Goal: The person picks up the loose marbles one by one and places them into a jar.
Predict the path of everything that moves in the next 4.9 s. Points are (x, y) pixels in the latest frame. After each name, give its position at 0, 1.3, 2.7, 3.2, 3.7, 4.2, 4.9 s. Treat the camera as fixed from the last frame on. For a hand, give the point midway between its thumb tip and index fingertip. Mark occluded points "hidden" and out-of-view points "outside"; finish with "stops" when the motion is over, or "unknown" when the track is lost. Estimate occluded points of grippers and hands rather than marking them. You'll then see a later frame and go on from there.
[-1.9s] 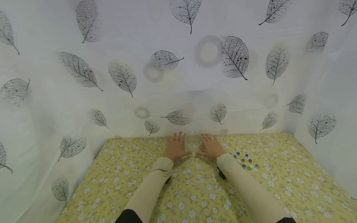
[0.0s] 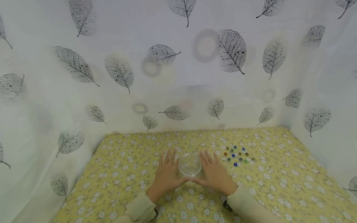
right hand: (195, 167) (203, 167) (245, 143) (252, 142) (254, 145) (256, 151) (255, 157)

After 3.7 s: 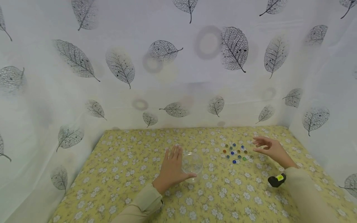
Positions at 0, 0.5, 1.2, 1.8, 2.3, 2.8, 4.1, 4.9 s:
clear grayish marble: (252, 157) (252, 157) (252, 157) (252, 157) (252, 157) (252, 157) (251, 157) (254, 149)
right hand: (254, 143) (255, 149) (253, 155) (252, 156) (252, 157) (251, 158) (251, 158) (254, 149)

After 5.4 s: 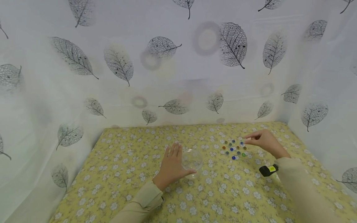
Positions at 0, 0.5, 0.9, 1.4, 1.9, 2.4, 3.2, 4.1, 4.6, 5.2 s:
clear grayish marble: (244, 140) (228, 142) (214, 145) (204, 152) (200, 155) (199, 155) (199, 155) hidden hidden hidden
right hand: (244, 141) (227, 142) (214, 146) (204, 152) (199, 156) (197, 156) (198, 157) (204, 154) (216, 151) (233, 150)

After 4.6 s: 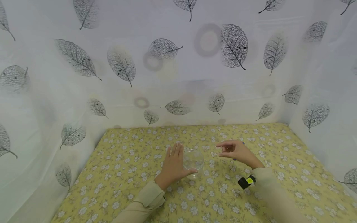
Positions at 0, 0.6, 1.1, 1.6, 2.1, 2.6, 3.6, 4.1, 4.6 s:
right hand: (217, 151) (235, 151) (243, 150) (248, 151) stops

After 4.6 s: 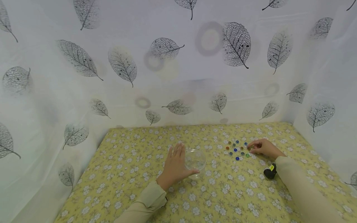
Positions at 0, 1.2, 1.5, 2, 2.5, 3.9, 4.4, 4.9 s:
amber brown marble: (249, 149) (248, 149) (248, 148) (249, 149) (249, 148) (242, 141) (233, 141) (225, 140)
right hand: (249, 150) (248, 150) (248, 150) (248, 150) (250, 150) (241, 142) (233, 142) (224, 142)

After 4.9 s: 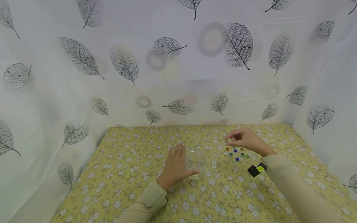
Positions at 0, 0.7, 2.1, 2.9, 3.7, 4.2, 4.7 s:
amber brown marble: (226, 141) (214, 141) (200, 152) (202, 153) (195, 163) stops
right hand: (225, 143) (214, 144) (201, 154) (203, 154) (210, 150) (226, 143) (236, 141)

